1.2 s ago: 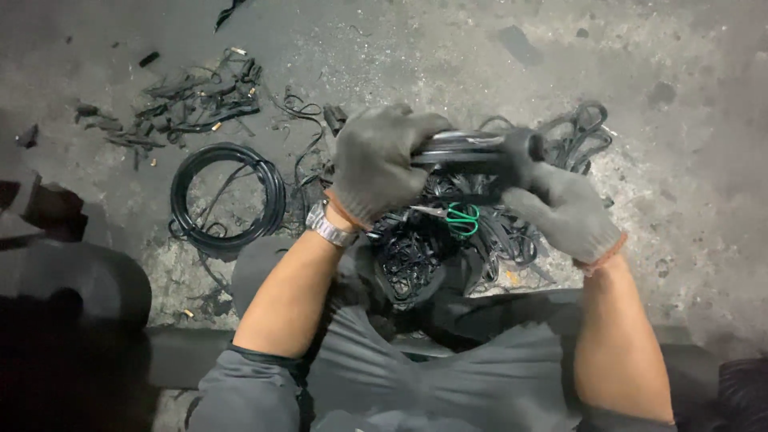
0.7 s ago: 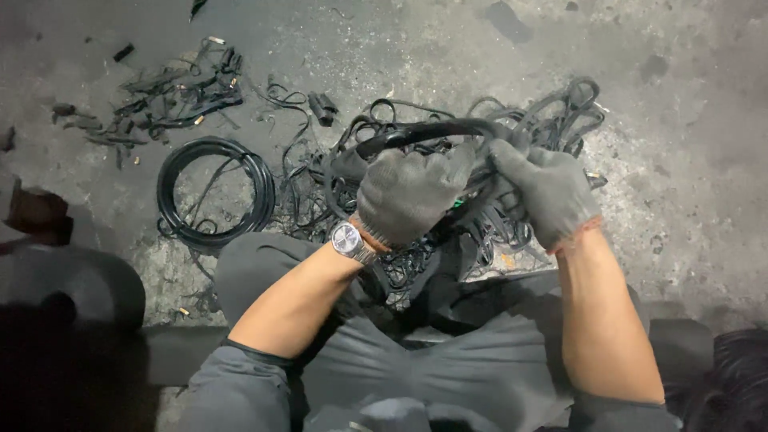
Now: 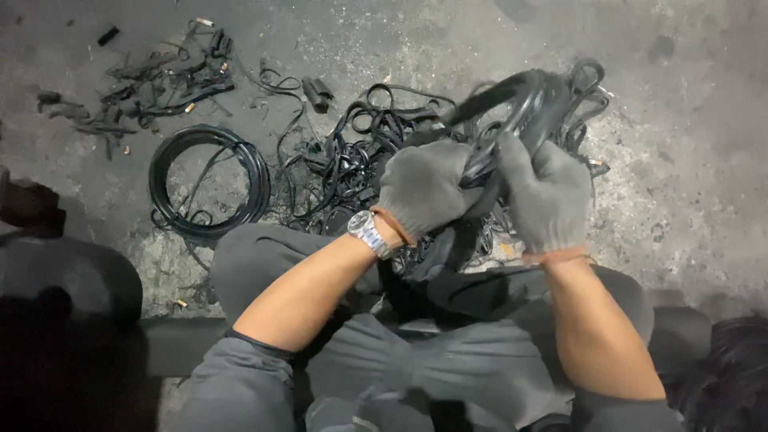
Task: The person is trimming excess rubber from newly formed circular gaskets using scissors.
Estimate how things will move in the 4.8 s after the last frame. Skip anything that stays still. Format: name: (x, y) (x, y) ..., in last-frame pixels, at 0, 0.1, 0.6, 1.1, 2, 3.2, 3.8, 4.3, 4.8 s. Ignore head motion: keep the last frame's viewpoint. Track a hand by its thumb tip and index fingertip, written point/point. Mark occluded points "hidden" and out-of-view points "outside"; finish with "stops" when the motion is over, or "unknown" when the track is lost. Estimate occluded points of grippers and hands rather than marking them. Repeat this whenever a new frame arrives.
black rubber gasket ring: (486, 138) (459, 131) (451, 124) (520, 102) (380, 37) (450, 149) (431, 154) (408, 163) (405, 137)
excess black rubber strip: hidden hidden hidden (528, 197) (635, 122) hidden hidden hidden hidden
left hand: (491, 184)/(468, 169) (479, 181)/(465, 167) (449, 171)/(450, 158) (441, 132)/(442, 128) (202, 18)/outside (468, 120)/(466, 103) (505, 159)/(516, 131) (442, 116)/(456, 86) (448, 128)/(454, 116)
right hand: (506, 140)/(502, 158) (493, 142)/(509, 170) (473, 152)/(477, 174) (511, 220)/(503, 222) (671, 171)/(688, 179) (539, 150)/(529, 127) (507, 99)/(486, 102) (447, 81)/(423, 59) (476, 177)/(464, 183)

